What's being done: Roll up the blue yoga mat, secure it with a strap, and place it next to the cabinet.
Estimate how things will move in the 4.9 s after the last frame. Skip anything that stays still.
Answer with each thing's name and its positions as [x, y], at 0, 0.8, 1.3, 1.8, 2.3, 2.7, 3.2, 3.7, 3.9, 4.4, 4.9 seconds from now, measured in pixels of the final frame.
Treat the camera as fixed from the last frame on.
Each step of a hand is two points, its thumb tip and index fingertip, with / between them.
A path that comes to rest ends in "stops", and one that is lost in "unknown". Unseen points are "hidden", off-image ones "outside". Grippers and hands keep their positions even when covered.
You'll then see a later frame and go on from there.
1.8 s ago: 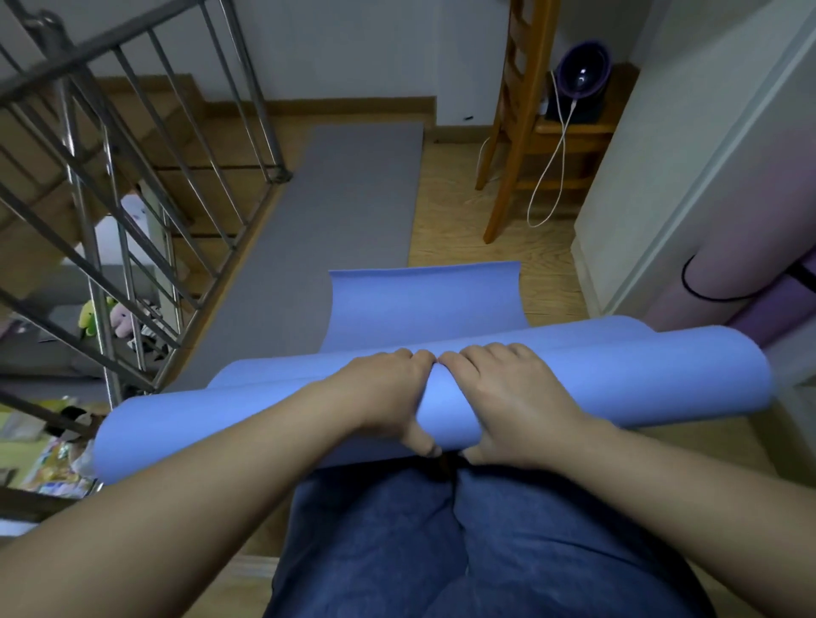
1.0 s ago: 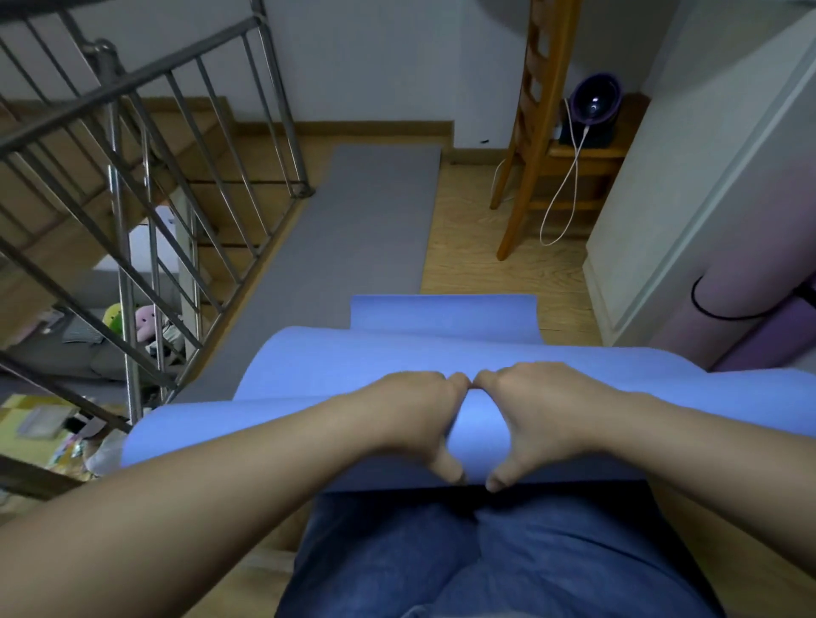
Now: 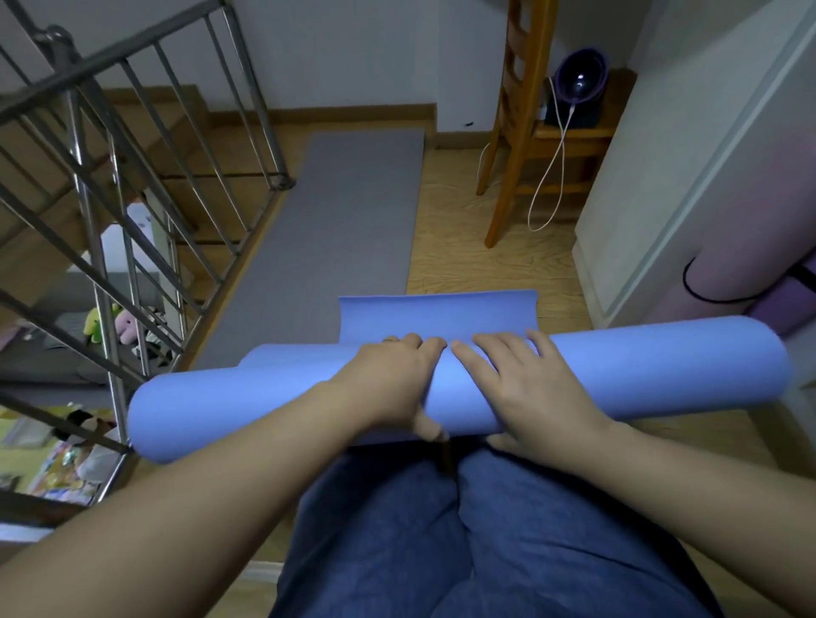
blue yoga mat: [456, 382] [478, 420] [459, 399] [469, 385] [474, 432] [460, 410] [454, 390] [447, 374] [455, 415] [458, 410] [448, 385]
left hand: [443, 423]/[438, 341] [469, 470]/[457, 394] [458, 446]/[448, 360] [467, 418]/[450, 338] [477, 484]/[447, 400] [454, 465]/[446, 369] [453, 423]/[437, 348] [444, 409]/[441, 312] [443, 457]/[446, 350] [452, 442]/[444, 367] [442, 421]/[440, 328]
right hand: [496, 445]/[468, 348] [497, 485]/[467, 374] [498, 480]/[469, 358] [481, 440]/[465, 335] [484, 501]/[457, 390] [480, 466]/[453, 351] [472, 440]/[444, 329] [470, 416]/[441, 328] [491, 469]/[450, 359] [481, 483]/[437, 359] [475, 442]/[442, 334]

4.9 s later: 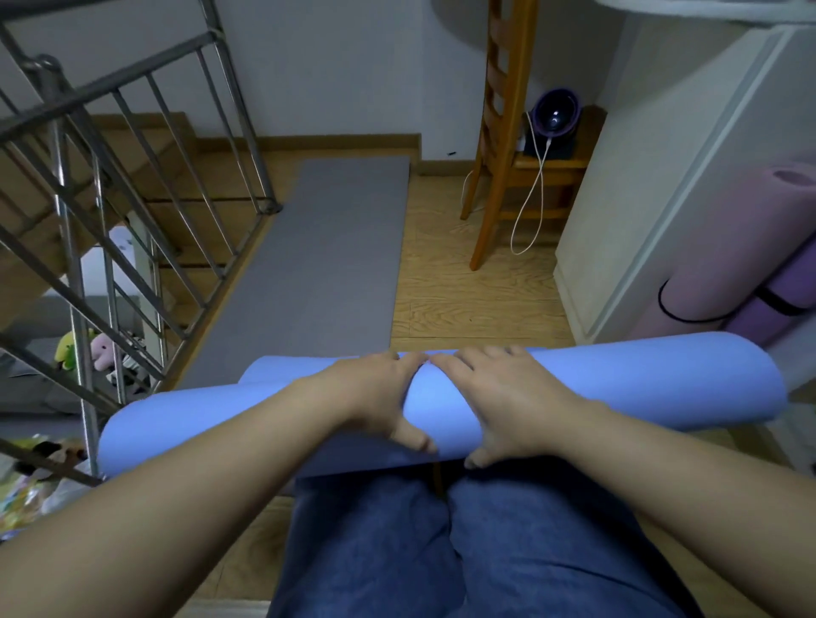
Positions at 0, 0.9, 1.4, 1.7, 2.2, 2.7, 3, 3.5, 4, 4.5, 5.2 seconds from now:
blue yoga mat: [440, 408] [462, 424] [451, 409] [459, 416] [461, 404] [449, 410] [454, 411] [443, 399] [451, 408] [447, 400] [450, 383]
left hand: [435, 445]/[431, 352] [455, 473]/[446, 383] [447, 456]/[436, 353] [462, 469]/[449, 380] [456, 483]/[449, 373] [458, 462]/[446, 412] [454, 472]/[431, 387] [450, 446]/[433, 388] [450, 460]/[436, 378] [441, 457]/[441, 349] [436, 431]/[434, 331]
right hand: [468, 465]/[433, 357] [486, 495]/[440, 387] [466, 462]/[438, 358] [486, 478]/[445, 392] [476, 475]/[445, 382] [477, 492]/[441, 388] [469, 487]/[436, 401] [458, 477]/[428, 370] [453, 481]/[432, 397] [470, 481]/[438, 358] [455, 439]/[439, 330]

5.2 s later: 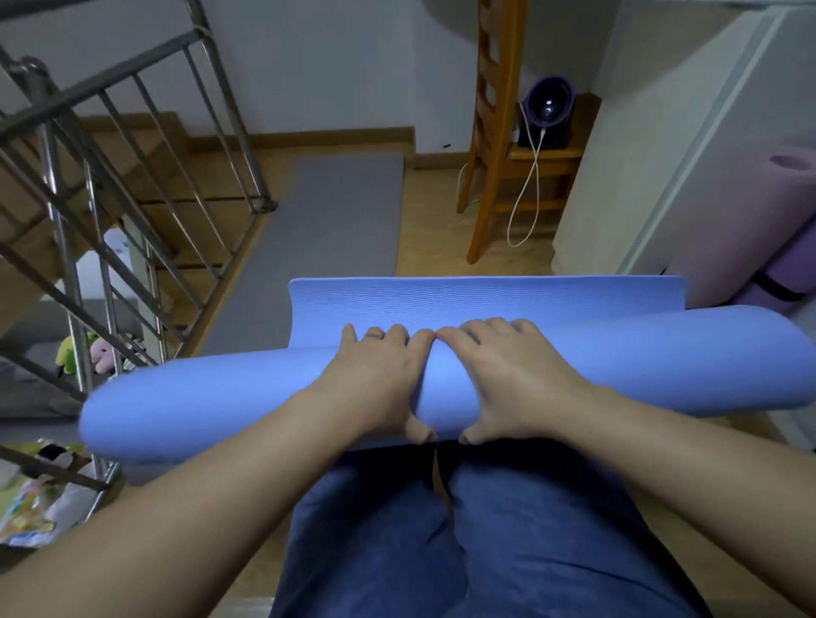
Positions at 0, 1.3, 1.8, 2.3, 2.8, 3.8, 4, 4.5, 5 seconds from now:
blue yoga mat: [446, 380] [441, 392] [448, 425] [438, 397] [439, 370] [470, 152] [470, 121] [452, 245] [459, 260]
left hand: [433, 428]/[429, 328] [439, 451]/[424, 347] [450, 475]/[442, 369] [432, 449]/[423, 336] [422, 406]/[421, 334] [473, 103]/[441, 48] [439, 27]/[425, 50] [399, 196]/[422, 216] [419, 207]/[429, 211]
right hand: [452, 435]/[434, 327] [467, 457]/[430, 357] [477, 494]/[435, 374] [445, 449]/[423, 341] [504, 333]/[531, 307] [560, 116]/[480, 136] [565, 77]/[493, 109] [498, 207]/[476, 230] [502, 220]/[491, 233]

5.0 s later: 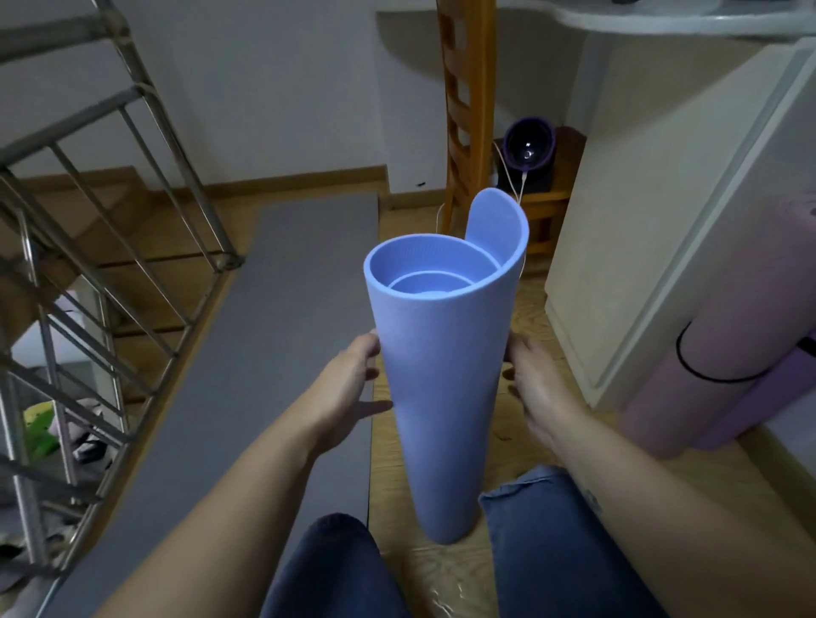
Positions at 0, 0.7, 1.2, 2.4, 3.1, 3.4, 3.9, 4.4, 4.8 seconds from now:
blue yoga mat: [444, 382] [458, 509] [446, 492] [442, 455] [448, 444] [441, 398] [452, 405] [462, 521] [488, 543]
left hand: [384, 321]/[398, 319] [428, 339]/[411, 392] [421, 414]/[396, 397] [436, 382]/[437, 405] [452, 364]/[428, 299] [481, 366]/[447, 286] [492, 380]/[470, 293] [432, 428]/[439, 393] [492, 440]/[461, 430]
right hand: [497, 323]/[482, 332] [527, 346]/[462, 351] [468, 379]/[441, 380] [467, 370]/[440, 381] [434, 381]/[440, 364] [431, 361]/[425, 351] [449, 360]/[435, 344] [483, 405]/[451, 425] [509, 440]/[477, 433]

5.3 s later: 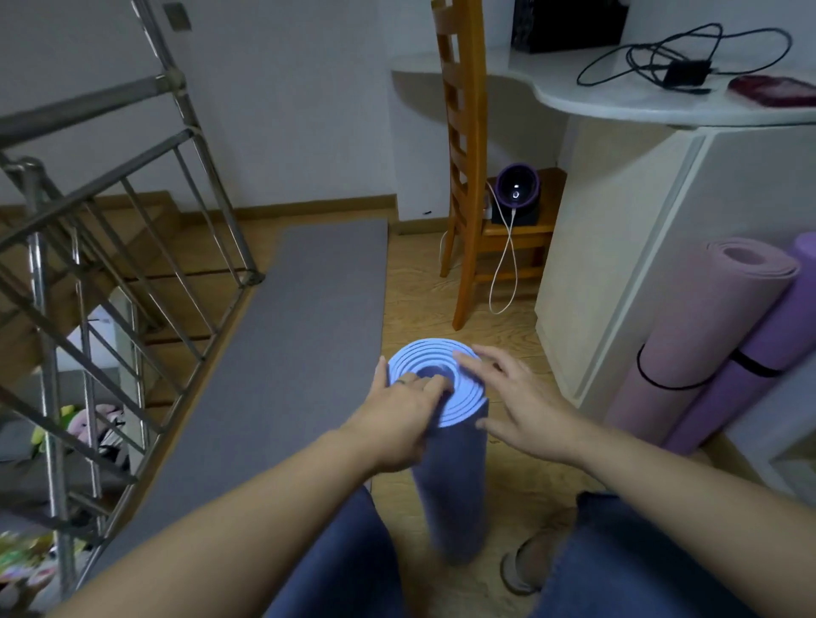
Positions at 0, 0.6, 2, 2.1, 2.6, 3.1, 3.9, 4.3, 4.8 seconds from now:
blue yoga mat: [446, 446] [479, 433] outside outside outside outside [462, 417] [436, 434] [428, 440]
black elastic strap: hidden hidden hidden hidden hidden outside [492, 365] [461, 387] [447, 391]
left hand: [420, 419]/[446, 382] [506, 408]/[487, 368] unknown
right hand: [470, 421]/[448, 356] [497, 400]/[490, 355] unknown

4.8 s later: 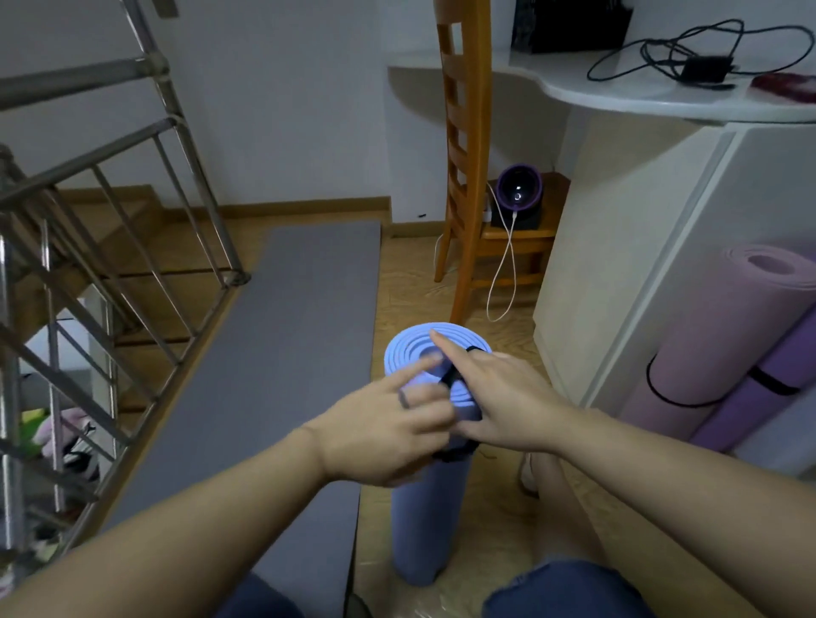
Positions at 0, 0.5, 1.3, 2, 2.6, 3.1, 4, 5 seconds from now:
blue yoga mat: [430, 471] [412, 464] [418, 462] [425, 459] [407, 386] [409, 371] [401, 378] [471, 487]
black elastic strap: [455, 414] [392, 430] [417, 463] [425, 495] [415, 416] [419, 419] [414, 435] [475, 562]
left hand: [432, 447]/[430, 440] [401, 354]/[393, 373] [407, 398]/[399, 321] [385, 395]/[403, 392] [379, 355]/[390, 376] [390, 386]/[392, 397] [375, 425]/[384, 415] [465, 403]/[450, 381]
right hand: [442, 414]/[427, 318] [433, 453]/[391, 382] [437, 354]/[434, 343] [475, 446]/[468, 445] [449, 393]/[446, 397] [449, 410]/[448, 412] [450, 389]/[440, 398] [488, 481]/[480, 412]

